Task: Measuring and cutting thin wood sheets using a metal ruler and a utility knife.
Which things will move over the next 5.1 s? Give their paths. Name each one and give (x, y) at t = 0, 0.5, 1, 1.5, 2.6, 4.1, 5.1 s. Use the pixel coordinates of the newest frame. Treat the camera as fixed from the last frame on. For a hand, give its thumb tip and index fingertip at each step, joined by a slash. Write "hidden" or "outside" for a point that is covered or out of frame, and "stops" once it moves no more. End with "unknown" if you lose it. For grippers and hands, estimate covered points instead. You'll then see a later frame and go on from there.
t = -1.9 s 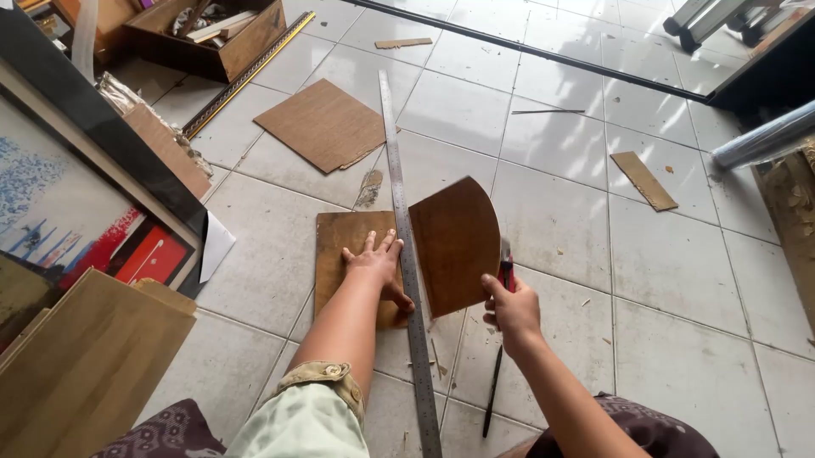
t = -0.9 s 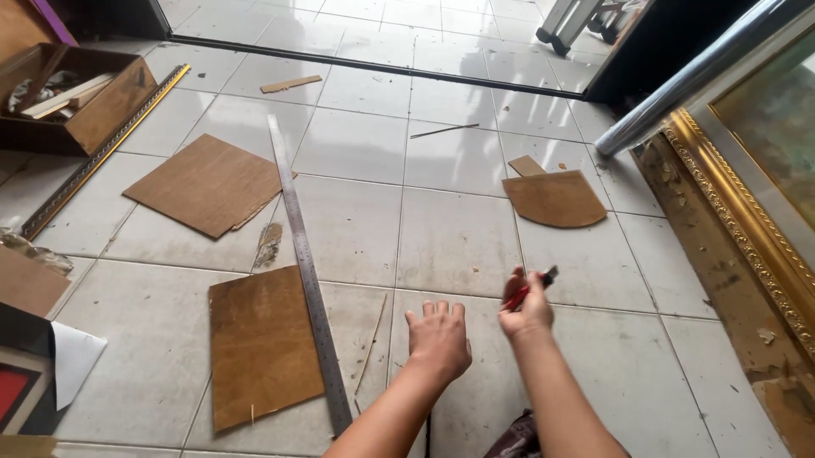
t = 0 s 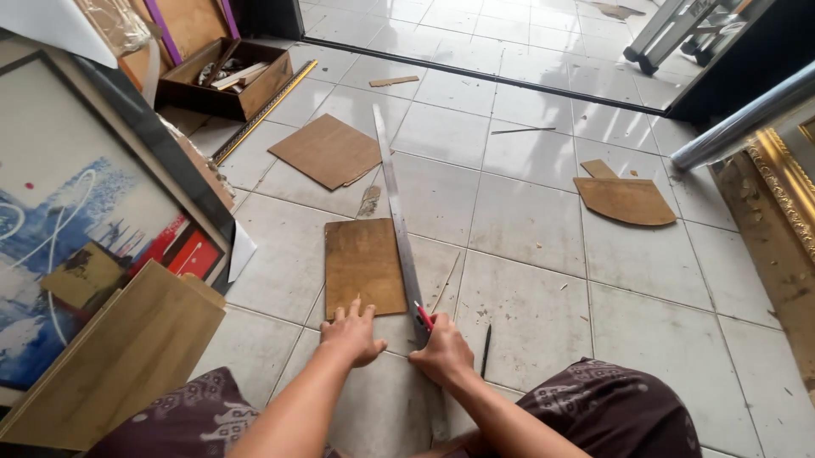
rectangular brown wood sheet: (363, 268) (372, 264) (375, 261) (375, 261) (371, 263) (374, 256) (373, 252)
long metal ruler: (401, 235) (481, 209) (454, 226) (528, 266) (550, 292) (537, 302) (519, 283)
red utility knife: (427, 321) (543, 261) (593, 284) (547, 261) (542, 281) (546, 326) hidden
black pen: (485, 352) (485, 352) (485, 352) (485, 352) (485, 352) (485, 352) (435, 230)
left hand: (380, 343)/(365, 307) (405, 323)/(395, 302) (408, 178)/(404, 201) (486, 258)/(484, 269) (333, 297)/(305, 280) (352, 287)/(316, 278) (340, 275)/(316, 273)
right hand: (418, 353)/(432, 322) (546, 288)/(542, 276) (599, 321)/(588, 290) (550, 279)/(551, 266) (561, 300)/(549, 291) (552, 353)/(554, 328) (431, 235)/(421, 215)

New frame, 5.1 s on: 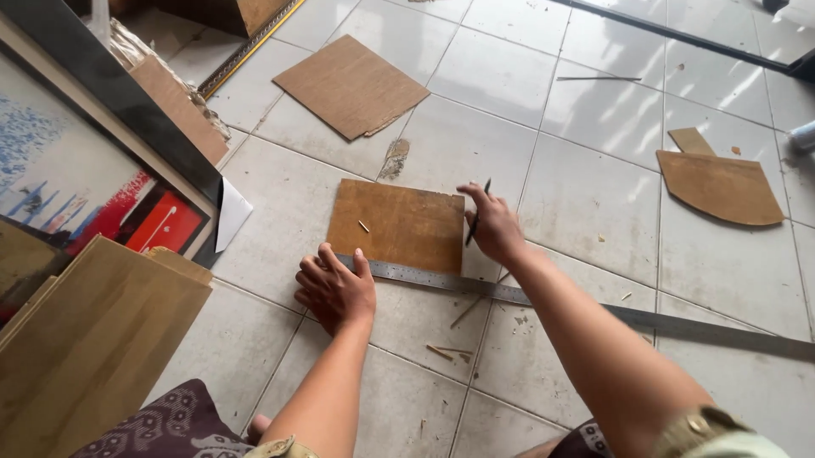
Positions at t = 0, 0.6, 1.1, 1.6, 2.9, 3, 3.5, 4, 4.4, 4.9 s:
long metal ruler: (586, 308) (592, 313) (598, 319) (598, 319) (591, 300) stops
black pen: (478, 212) (501, 227) (531, 301) (487, 294) (517, 260) (517, 253) (502, 247) (492, 247) stops
right hand: (470, 215)/(460, 189) (479, 234)/(478, 205) (515, 310)/(510, 290) (474, 302)/(468, 279) (508, 237)/(481, 233) (502, 229)/(476, 232) (473, 251)/(469, 256) (467, 252)/(465, 262) stops

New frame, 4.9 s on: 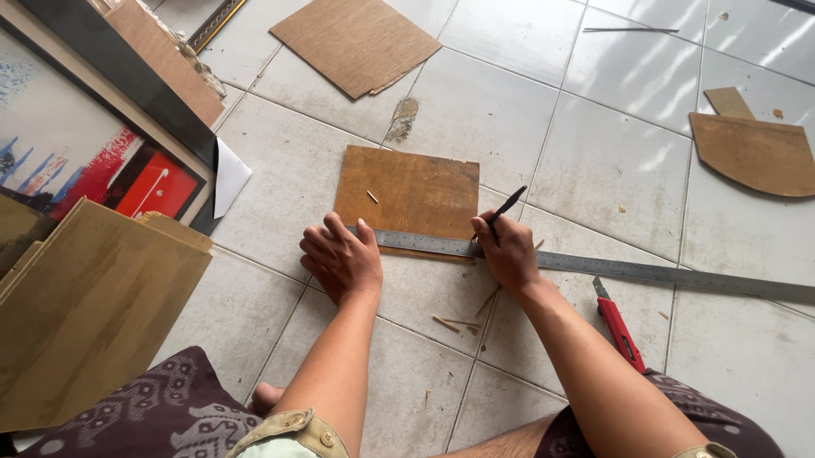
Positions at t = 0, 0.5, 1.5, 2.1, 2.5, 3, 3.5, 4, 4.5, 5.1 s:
rectangular brown wood sheet: (406, 204) (406, 204) (404, 210) (404, 274) (396, 279) stops
long metal ruler: (606, 267) (600, 274) (617, 254) (621, 262) (611, 257) (592, 241) (589, 238) (594, 248) stops
black pen: (499, 212) (572, 262) (534, 243) (534, 248) (532, 247) (511, 240) (512, 241) (512, 248) (526, 211) (505, 204)
left hand: (359, 223)/(338, 225) (396, 240)/(373, 224) (463, 276)/(455, 240) (433, 256)/(415, 241) (390, 231)/(367, 218) (361, 212)/(322, 213) (356, 213)/(320, 209) stops
right hand: (473, 218)/(472, 228) (580, 260)/(554, 246) (529, 244)/(525, 238) (527, 245)/(523, 229) (522, 252)/(517, 225) (500, 241)/(493, 223) (495, 238)/(491, 219) (493, 244)/(493, 226) (504, 197)/(481, 202) (476, 194)/(470, 218)

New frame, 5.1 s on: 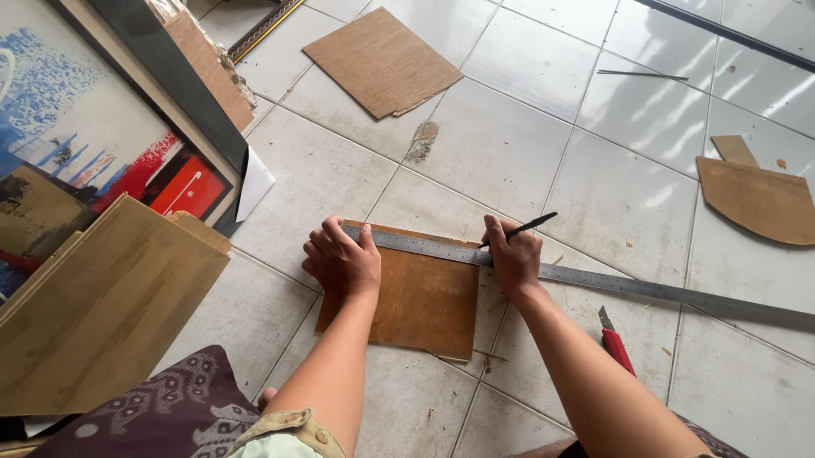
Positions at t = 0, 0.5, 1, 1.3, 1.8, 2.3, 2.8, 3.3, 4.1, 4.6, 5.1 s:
rectangular brown wood sheet: (401, 290) (401, 290) (401, 290) (401, 290) (401, 290) (401, 290) (401, 290) (401, 290) (414, 270) stops
long metal ruler: (601, 280) (601, 280) (601, 280) (601, 280) (601, 278) (641, 221) (561, 175) (522, 227) (477, 204) (474, 207) (471, 208)
black pen: (518, 230) (515, 231) (543, 225) (651, 262) (652, 295) (672, 221) (596, 273) (524, 322) (463, 336) (463, 345) (468, 350)
left hand: (367, 230)/(340, 223) (369, 230)/(342, 224) (368, 229)/(342, 222) (377, 217)/(340, 214) (585, 338)/(561, 364) (617, 293)/(607, 290) (577, 168)/(578, 190) (482, 284)/(480, 269) (466, 273)/(456, 238) (468, 283)/(466, 238) (469, 284)/(463, 233)
right hand: (490, 218)/(483, 241) (486, 220)/(482, 241) (512, 204)/(498, 223) (620, 229)/(609, 225) (620, 297)/(627, 262) (617, 206)/(612, 205) (583, 137)/(584, 111) (516, 289)/(510, 281) (459, 330)/(475, 284) (461, 335)/(480, 290) (469, 347)/(474, 300)

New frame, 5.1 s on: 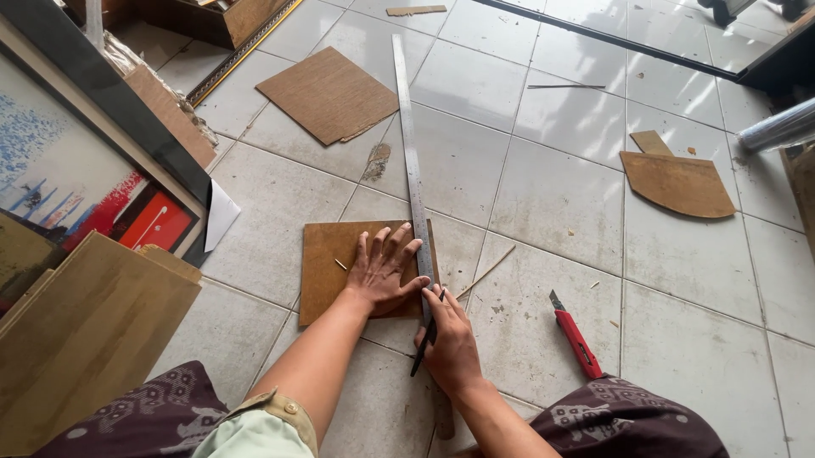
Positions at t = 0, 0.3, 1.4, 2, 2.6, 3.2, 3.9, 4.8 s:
red utility knife: (576, 338) (576, 338) (576, 338) (576, 338) (576, 338) (576, 338) (576, 338) (449, 323)
black pen: (427, 336) (424, 335) (441, 355) (448, 355) (447, 356) (448, 357) (480, 352) (480, 352)
left hand: (427, 281)/(415, 236) (424, 279)/(416, 233) (423, 284)/(416, 231) (423, 294)/(417, 232) (423, 295)/(417, 232) (424, 303)/(417, 233) (431, 307)/(418, 235) (432, 306)/(417, 234)
right hand: (429, 334)/(426, 290) (420, 337)/(424, 294) (428, 346)/(444, 302) (424, 348)/(439, 312) (422, 351)/(437, 313) (423, 351)/(437, 312) (503, 346)/(489, 318) (425, 334)/(443, 326)

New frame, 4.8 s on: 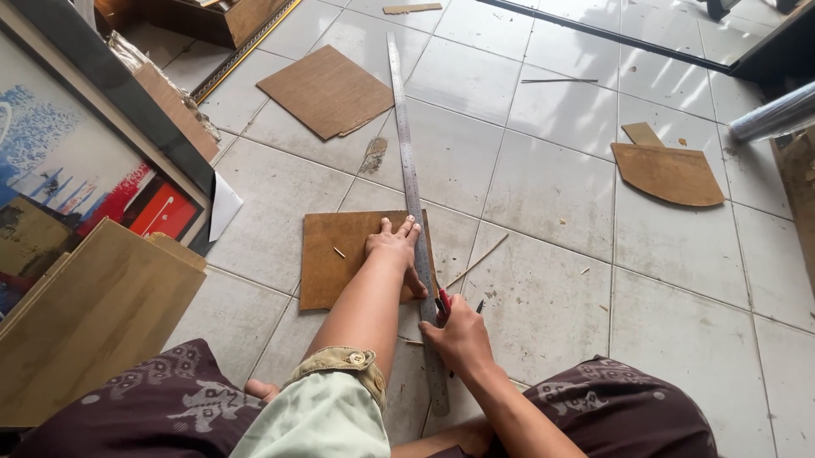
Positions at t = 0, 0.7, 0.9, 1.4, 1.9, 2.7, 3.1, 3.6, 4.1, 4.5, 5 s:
red utility knife: (444, 310) (460, 296) (465, 280) (435, 229) (427, 219) (444, 314) (449, 330) (429, 220) (433, 269) (446, 347) (440, 229)
left hand: (430, 298)/(416, 228) (430, 297)/(416, 230) (431, 298)/(418, 231) (417, 294)/(417, 231) (413, 291)/(417, 230) (427, 298)/(417, 234) (426, 299)/(415, 233) (416, 290)/(419, 231) (415, 297)/(415, 238) (425, 298)/(413, 237) (418, 288)/(420, 229)
right hand: (423, 325)/(441, 317) (446, 300)/(453, 301) (459, 272)/(457, 277) (424, 234)/(431, 246) (423, 228)/(433, 239) (442, 317)/(446, 324) (449, 338)/(455, 348) (427, 229)/(436, 239) (432, 275)/(435, 291) (452, 350)/(454, 361) (444, 234)/(446, 246)

